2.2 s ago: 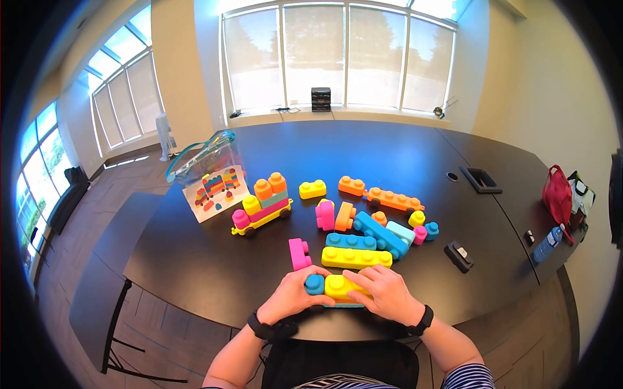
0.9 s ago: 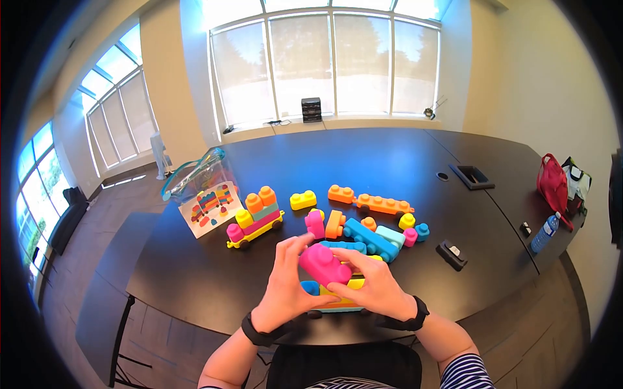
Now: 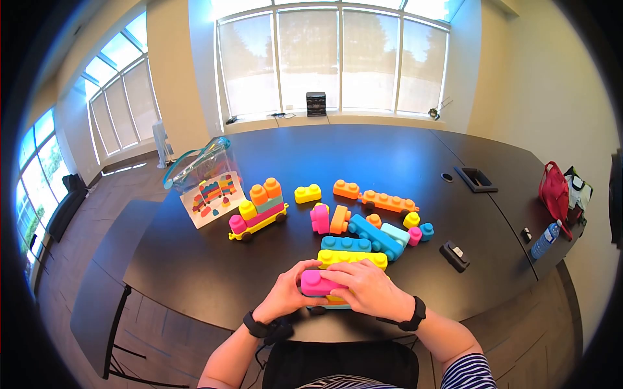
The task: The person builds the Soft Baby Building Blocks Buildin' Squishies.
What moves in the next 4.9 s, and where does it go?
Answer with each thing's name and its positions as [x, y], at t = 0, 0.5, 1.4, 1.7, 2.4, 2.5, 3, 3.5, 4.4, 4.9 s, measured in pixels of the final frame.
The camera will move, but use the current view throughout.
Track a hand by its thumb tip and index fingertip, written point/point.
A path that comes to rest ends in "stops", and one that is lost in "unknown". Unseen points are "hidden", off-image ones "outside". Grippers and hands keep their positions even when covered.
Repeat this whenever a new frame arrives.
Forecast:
pink two-stud block: [320, 219] [320, 219] [353, 224] [360, 272] [358, 281] [357, 281] [359, 282] [359, 281] [359, 290] [354, 290]
blue four-stud block: [375, 236] [375, 236] [375, 236] [375, 236] [375, 236] [375, 236] [370, 234] [371, 232] [332, 273] [328, 274]
left hand: [327, 302]/[320, 263] [322, 302]/[317, 270] [315, 300]/[311, 273] stops
right hand: [333, 293]/[321, 274] [343, 241]/[330, 219] [358, 236]/[361, 216] [369, 282]/[361, 258] [367, 292]/[356, 273] [367, 293]/[356, 273] [392, 258]/[386, 243] [390, 256]/[383, 236] [381, 278]/[359, 263] [339, 306]/[320, 269]

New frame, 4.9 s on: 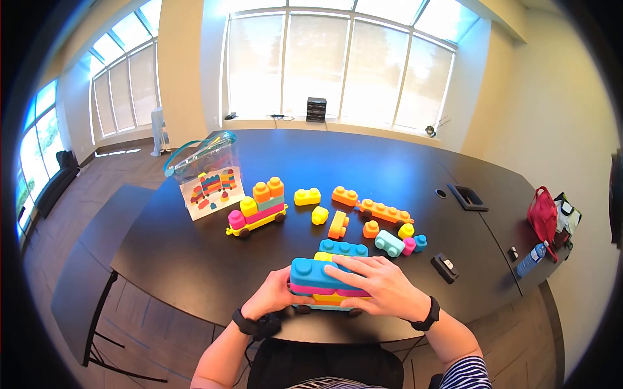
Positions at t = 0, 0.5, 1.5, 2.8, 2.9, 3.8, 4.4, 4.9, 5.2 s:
block train car with light blue base: [329, 301] [327, 302] [320, 299] [293, 298] [278, 296] [274, 276] [276, 275] [282, 273] [290, 268]
pink two-stud block: [312, 290] [310, 291] [292, 286] [277, 287] [260, 285] [256, 269] [259, 268] [268, 267] [278, 263]
pink two-stud block: [352, 293] [350, 293] [336, 294] [314, 291] [297, 289] [290, 271] [294, 271] [301, 266] [305, 258]
blue four-stud block: [334, 274] [333, 276] [317, 274] [293, 272] [277, 270] [269, 253] [271, 252] [279, 249] [289, 243]
small orange one-stud block: [371, 230] [371, 230] [368, 227] [252, 259] [234, 256] [228, 247] [233, 249] [242, 245] [252, 244]
yellow two-stud block: [308, 197] [308, 197] [308, 197] [308, 197] [308, 197] [308, 197] [314, 221] [339, 244] [339, 244]
small yellow one-stud block: [319, 216] [319, 216] [319, 216] [319, 216] [319, 216] [319, 216] [329, 226] [359, 246] [359, 246]
left hand: [314, 302]/[312, 273] [312, 302]/[310, 273] [290, 298]/[289, 266] [265, 288]/[263, 258] [249, 286]/[245, 256] [245, 272]/[237, 246] [248, 273]/[240, 243] [258, 271]/[249, 241] [269, 266]/[256, 239]
right hand: [342, 306]/[327, 268] [341, 300]/[324, 269] [366, 228]/[363, 216] [306, 245]/[293, 220] [322, 255]/[307, 226] [323, 225]/[317, 196] [324, 219]/[308, 213] [351, 247]/[324, 231] [320, 262]/[308, 236]

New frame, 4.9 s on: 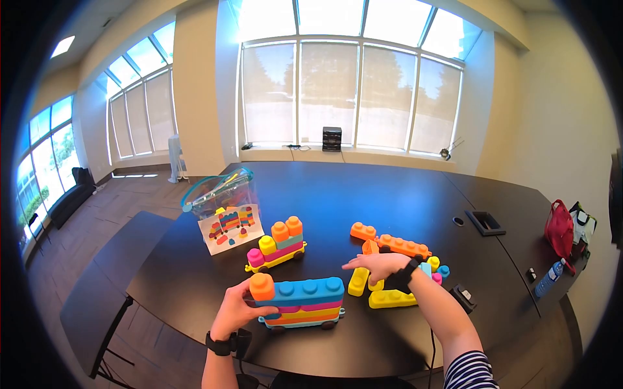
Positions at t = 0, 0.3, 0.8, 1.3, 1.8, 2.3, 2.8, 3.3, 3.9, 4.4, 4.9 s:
block train car with light blue base: [302, 314] [308, 310] [321, 269] [337, 250] [331, 241] stops
pink two-stud block: [288, 309] [298, 305] [315, 266] [325, 241] [316, 229] stops
pink two-stud block: [320, 306] [325, 299] [336, 250] [352, 235] [344, 230] stops
blue four-stud block: [299, 292] [308, 287] [323, 245] [339, 225] [332, 218] stops
small orange one-stud block: [262, 287] [272, 287] [302, 248] [317, 219] [309, 206] stops
orange wheeled base: [404, 246] [404, 246] [404, 246] [404, 246] [404, 246] [404, 246] [404, 246] [404, 246] [401, 244] [361, 287] [345, 329]
orange two-stud block: [363, 231] [363, 231] hidden hidden hidden hidden [367, 227] [386, 233] [389, 265] stops
left hand: [278, 311]/[268, 282] [289, 307]/[276, 280] [266, 266]/[247, 230] [281, 255]/[267, 239] [271, 256]/[257, 244] [275, 258]/[257, 243] [270, 263]/[264, 258] [274, 281]/[269, 276] [277, 290]/[272, 283] [306, 320]/[297, 291] [322, 344]/[322, 309]
right hand: [369, 284]/[342, 270] [339, 302]/[327, 276] [344, 249]/[335, 229] [360, 238]/[361, 220] [350, 235]/[357, 217] [348, 238]/[353, 215] [366, 237]/[368, 228] [395, 250]/[386, 235] [405, 256]/[407, 241] [372, 302]/[370, 280] [350, 337]/[345, 313]

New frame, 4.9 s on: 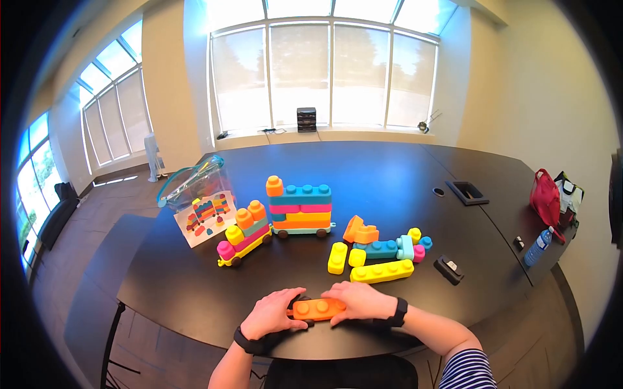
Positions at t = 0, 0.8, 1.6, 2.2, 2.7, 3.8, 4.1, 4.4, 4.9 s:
small yellow one-stud block: [357, 258] [357, 258] [357, 258] [357, 258] [357, 258] [358, 295] stops
blue three-stud block: [377, 249] [372, 249] [315, 298] [311, 300] [315, 302] [311, 302] [314, 303] stops
left hand: [306, 327]/[302, 291] [309, 323]/[302, 291] [307, 323]/[298, 292] [311, 321]/[304, 277] [312, 322]/[302, 293] [310, 311]/[307, 289] stops
right hand: [333, 317]/[326, 293] [384, 256]/[381, 240] [337, 308]/[327, 285] [332, 307]/[323, 288] [332, 308]/[322, 289] [363, 303]/[354, 284] [362, 307]/[354, 288] stops

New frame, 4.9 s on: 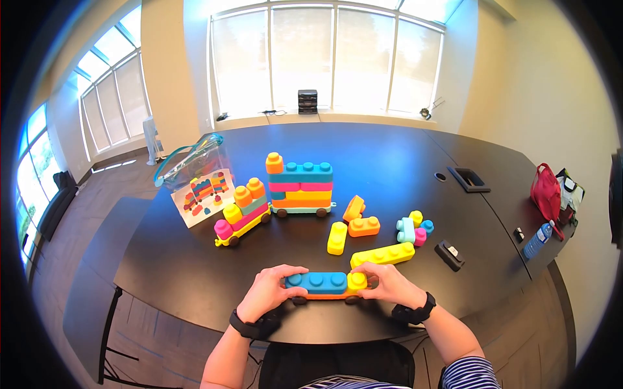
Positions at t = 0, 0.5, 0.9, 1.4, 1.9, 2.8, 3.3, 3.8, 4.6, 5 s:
orange two-stud block: [364, 227] [364, 228] [362, 228] [313, 274] [308, 276] stops
orange two-stud block: [353, 208] [353, 208] [353, 208] [353, 208] [353, 208] [352, 214] [356, 231] [363, 256] [347, 278] [348, 277]
right hand: [359, 293]/[353, 273] [373, 242]/[369, 225] [367, 232]/[366, 217] [316, 285]/[312, 262] [312, 287]/[303, 264] [361, 213]/[345, 206] [354, 217]/[349, 211] [363, 258]/[368, 242] [349, 287]/[344, 265] [348, 287]/[344, 265]

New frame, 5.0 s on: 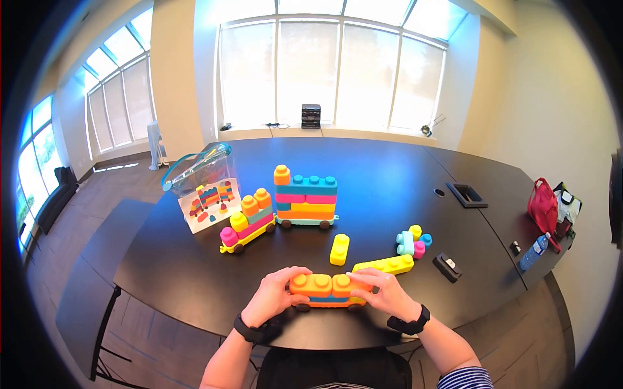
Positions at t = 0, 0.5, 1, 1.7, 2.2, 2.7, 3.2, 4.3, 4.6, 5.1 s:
yellow two-stud block: [340, 250] [340, 250] [340, 250] [311, 277] stops
small yellow one-stud block: [415, 232] [415, 232] [415, 232] [415, 232] [415, 232] [415, 232] [414, 230] [342, 276] stops
left hand: [308, 300]/[307, 274] [308, 300]/[308, 274] [309, 300]/[308, 272] [306, 295]/[301, 257] [309, 295]/[309, 261] [308, 292]/[307, 262] stops
right hand: [351, 294]/[348, 273] [362, 280]/[351, 266] [351, 251]/[335, 240] [318, 288]/[310, 265] [320, 282]/[314, 269] [339, 274]/[323, 253] [417, 235]/[412, 221] [341, 287]/[335, 264] [340, 291]/[334, 268] [350, 285]/[341, 259]

